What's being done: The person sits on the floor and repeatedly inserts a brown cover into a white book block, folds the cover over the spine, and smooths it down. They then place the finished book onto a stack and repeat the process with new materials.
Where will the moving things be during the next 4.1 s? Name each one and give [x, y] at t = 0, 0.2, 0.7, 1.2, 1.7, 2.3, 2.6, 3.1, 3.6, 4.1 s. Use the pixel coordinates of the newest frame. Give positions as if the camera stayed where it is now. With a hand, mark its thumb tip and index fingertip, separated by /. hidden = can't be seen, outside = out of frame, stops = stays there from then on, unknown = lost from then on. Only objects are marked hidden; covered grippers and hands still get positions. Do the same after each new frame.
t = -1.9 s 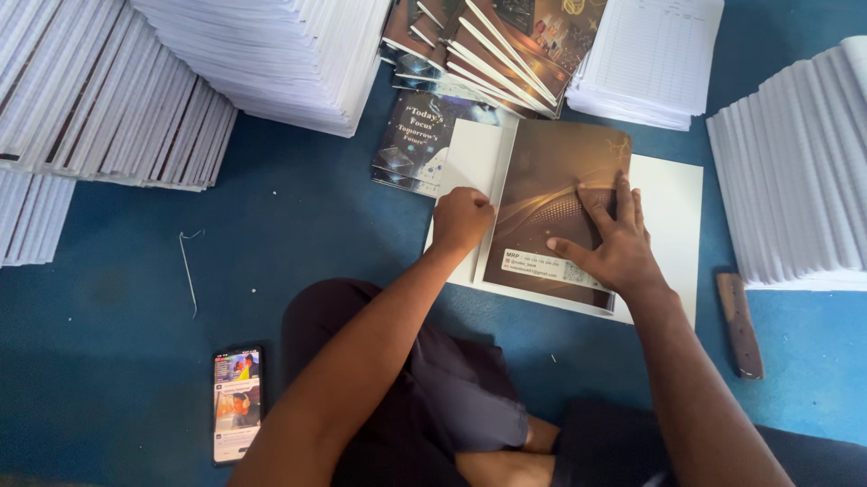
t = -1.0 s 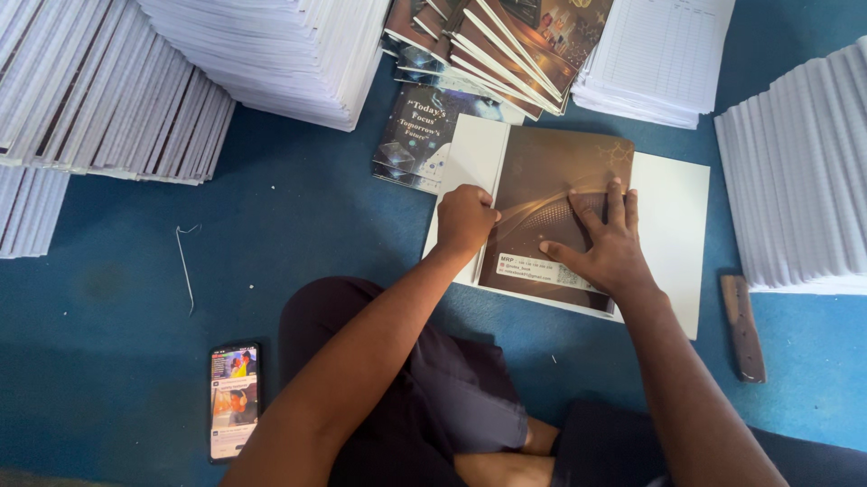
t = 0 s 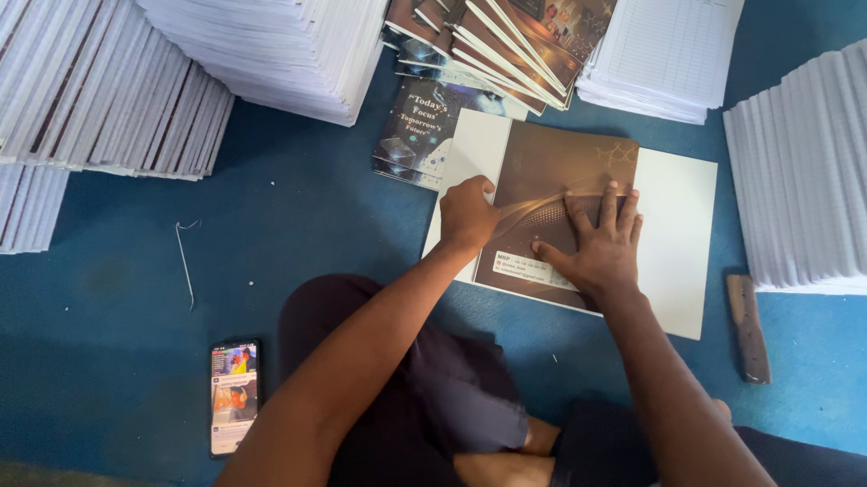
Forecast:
flat brown wooden creasing tool: [748, 327] [748, 327] [748, 327] [748, 327] [751, 332] [653, 269] [639, 260] [639, 214] [647, 166] [658, 144]
left hand: [494, 204]/[491, 187] [522, 207]/[490, 193] [500, 204]/[510, 186] [530, 246]/[522, 200] [528, 244]/[530, 199] [528, 244]/[527, 194] [525, 233]/[563, 175] [533, 229]/[566, 183] [525, 241]/[567, 186] [530, 234]/[567, 189]
right hand: [532, 250]/[568, 192] [530, 247]/[566, 189] [532, 246]/[569, 190] [624, 224]/[640, 196] [740, 321]/[761, 313] [641, 266]/[627, 246] [622, 268]/[607, 235] [628, 226]/[626, 192] [635, 176]/[641, 145] [634, 149]/[652, 130]

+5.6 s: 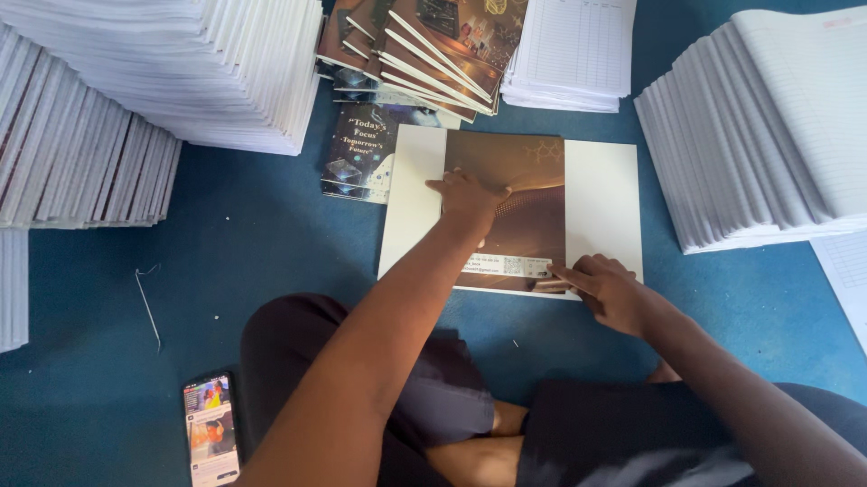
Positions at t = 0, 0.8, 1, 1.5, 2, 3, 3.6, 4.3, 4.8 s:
brown printed book cover with white inside: [504, 211] [500, 211] [501, 213] [502, 212] [504, 211] [537, 162] [440, 16] [450, 12] [458, 13]
flat brown wooden creasing tool: [580, 283] [631, 250] [661, 263] [667, 265] stops
left hand: [481, 235]/[503, 188] [470, 244]/[502, 190] [469, 242]/[503, 188] [476, 244]/[496, 182] [477, 245]/[487, 182] [509, 214]/[518, 188] [420, 38]/[420, 49] [432, 41]/[432, 43] [432, 62]/[424, 57]
right hand: [580, 293]/[547, 264] [628, 252]/[637, 229] [659, 257]/[677, 237] [649, 241]/[651, 247] [557, 247]/[570, 234] [623, 185]/[588, 197] [570, 236]/[567, 228] [565, 241]/[570, 236] [562, 241]/[569, 235]

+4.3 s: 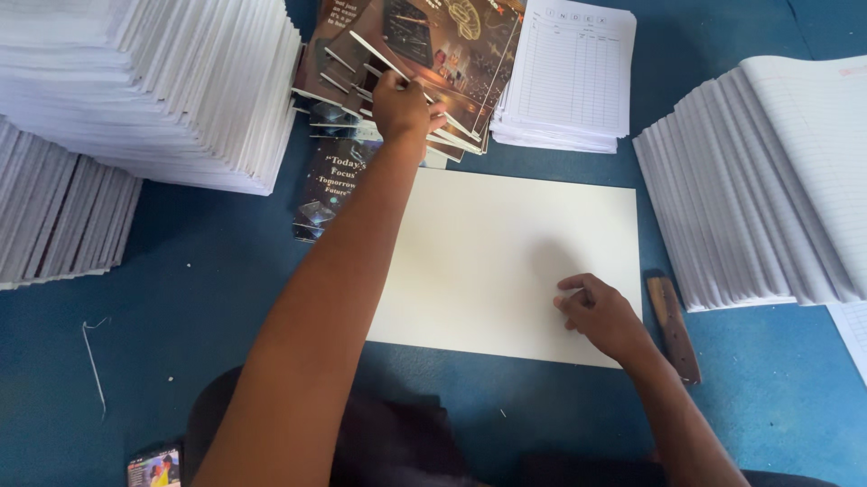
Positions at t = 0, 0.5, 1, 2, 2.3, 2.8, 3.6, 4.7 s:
brown printed book cover with white inside: [507, 264] [507, 264] [507, 264] [508, 263] [507, 264] [504, 266] [520, 279] [516, 277]
left hand: [418, 78]/[419, 80] [419, 100]/[411, 92] [378, 215]/[376, 214] [383, 256]/[369, 245] [381, 261]/[367, 247] [371, 255]/[376, 251] [389, 259]/[385, 256] [429, 267]/[422, 257]
right hand: [559, 300]/[566, 290] [557, 300]/[565, 290] [600, 297]/[615, 288] [619, 312]/[658, 290] [617, 313]/[653, 294] [620, 306]/[649, 296] [656, 295]/[654, 300] [562, 289]/[584, 234]

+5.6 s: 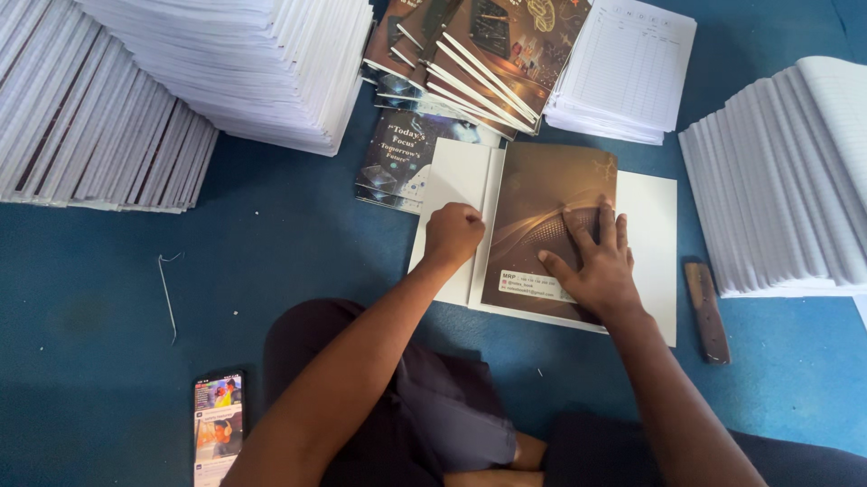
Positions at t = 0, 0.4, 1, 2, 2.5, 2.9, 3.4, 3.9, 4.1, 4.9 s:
flat brown wooden creasing tool: [706, 311] [706, 311] [706, 311] [706, 311] [706, 311] [706, 311] [706, 311] [705, 309] [705, 308] [672, 263]
left hand: [480, 222]/[481, 222] [494, 232]/[482, 230] [486, 232]/[481, 227] [488, 219]/[494, 209] [508, 251]/[502, 229] [510, 257]/[506, 225] stops
right hand: [541, 260]/[565, 213] [533, 263]/[557, 216] [526, 260]/[551, 217] [521, 262]/[546, 217] [549, 251]/[553, 220] [557, 263]/[573, 219] [555, 261]/[574, 216] [641, 268]/[649, 243] [703, 306]/[705, 300] [672, 269]/[669, 247]

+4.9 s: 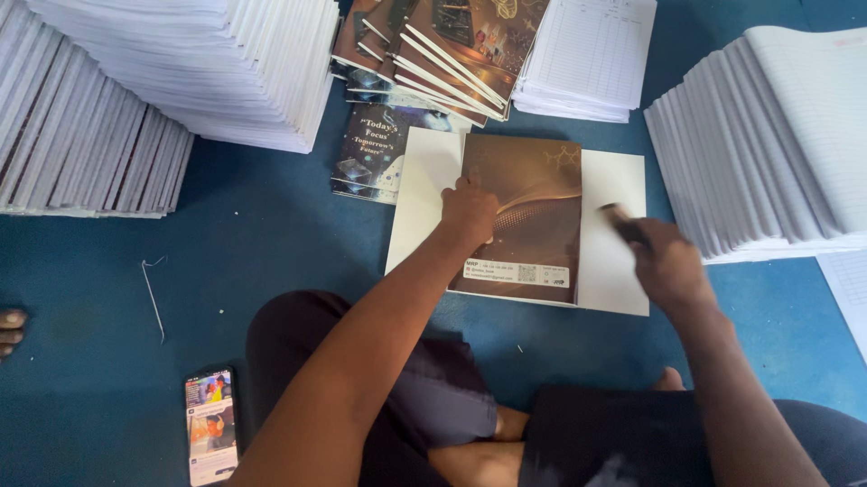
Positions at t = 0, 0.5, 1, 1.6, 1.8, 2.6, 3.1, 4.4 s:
flat brown wooden creasing tool: [634, 237] [569, 237] [575, 178] [580, 158] [571, 174] [570, 267] [579, 298] [670, 266]
left hand: [488, 237]/[483, 211] [494, 228]/[510, 200] [499, 214]/[505, 200] [494, 233]/[510, 204] [496, 238]/[512, 201] [494, 227]/[511, 197] [494, 238]/[512, 197] [492, 239]/[495, 189]
right hand: [637, 244]/[634, 222] [578, 244]/[559, 217] [581, 191]/[573, 158] [581, 164]/[577, 131] [581, 177]/[566, 152] [581, 267]/[554, 249] [586, 296]/[558, 278] [567, 261]/[584, 251]

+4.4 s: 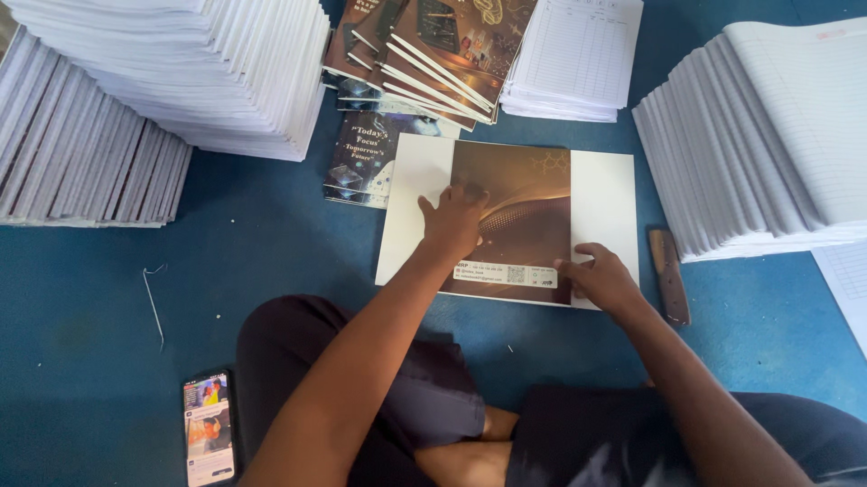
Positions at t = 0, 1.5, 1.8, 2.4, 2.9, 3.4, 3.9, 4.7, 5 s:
brown printed book cover with white inside: [508, 222] [455, 35] [454, 12] [457, 26] [462, 39] stops
brown printed book cover with white inside: [511, 221] [511, 221] [511, 221] [511, 221] [508, 218] [505, 224] [499, 226] [530, 229] [536, 229]
left hand: [484, 243]/[486, 193] [426, 41]/[431, 55] [441, 19]/[432, 21] [438, 60]/[437, 58] [404, 130]/[403, 134] [396, 206]/[397, 210] [387, 204]/[378, 201] [414, 209]/[411, 213] [421, 210]/[412, 221]
right hand: [559, 262]/[576, 252] [570, 252]/[584, 251] [589, 258]/[636, 243] [588, 259]/[645, 247] [598, 258]/[645, 239] [606, 255]/[632, 245] [609, 256]/[634, 249] [630, 251]/[643, 242] [649, 228]/[645, 229]

